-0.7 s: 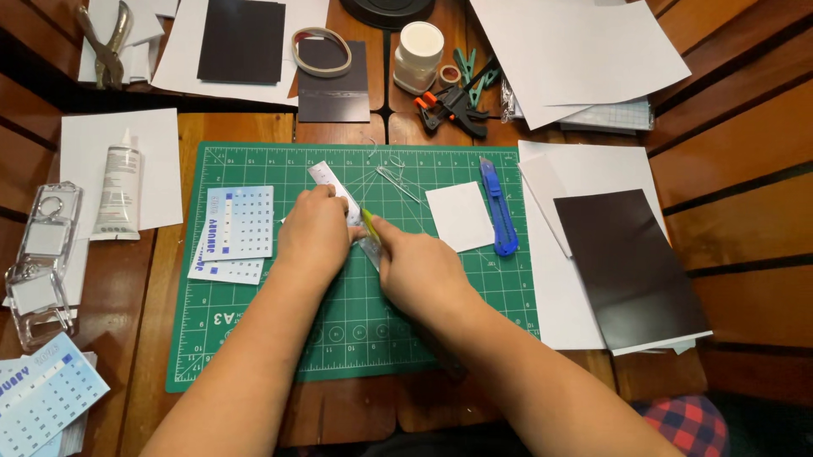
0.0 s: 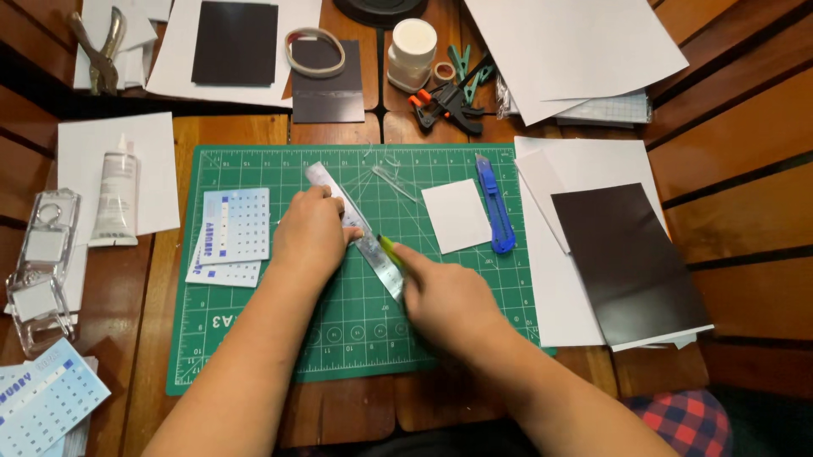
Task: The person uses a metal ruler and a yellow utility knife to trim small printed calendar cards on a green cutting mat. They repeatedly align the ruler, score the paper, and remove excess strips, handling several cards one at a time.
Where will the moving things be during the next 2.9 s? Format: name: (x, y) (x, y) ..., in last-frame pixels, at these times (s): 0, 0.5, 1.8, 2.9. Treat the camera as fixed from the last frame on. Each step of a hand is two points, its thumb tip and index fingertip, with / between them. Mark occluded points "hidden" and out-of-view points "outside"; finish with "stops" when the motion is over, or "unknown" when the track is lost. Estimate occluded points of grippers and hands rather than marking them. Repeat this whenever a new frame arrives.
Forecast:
metal ruler: (382, 267) (385, 272) (387, 267) (443, 241)
yellow utility knife: (396, 258) (378, 177) (412, 254) (478, 239)
small blue calendar card: (344, 218) (345, 218) (332, 220) (337, 233)
left hand: (357, 239)/(340, 221) (354, 237)/(338, 213) (352, 248)/(323, 204) (310, 223)/(289, 181)
right hand: (411, 280)/(394, 249) (364, 215)/(361, 197) (398, 310)/(423, 271) (447, 276)/(459, 265)

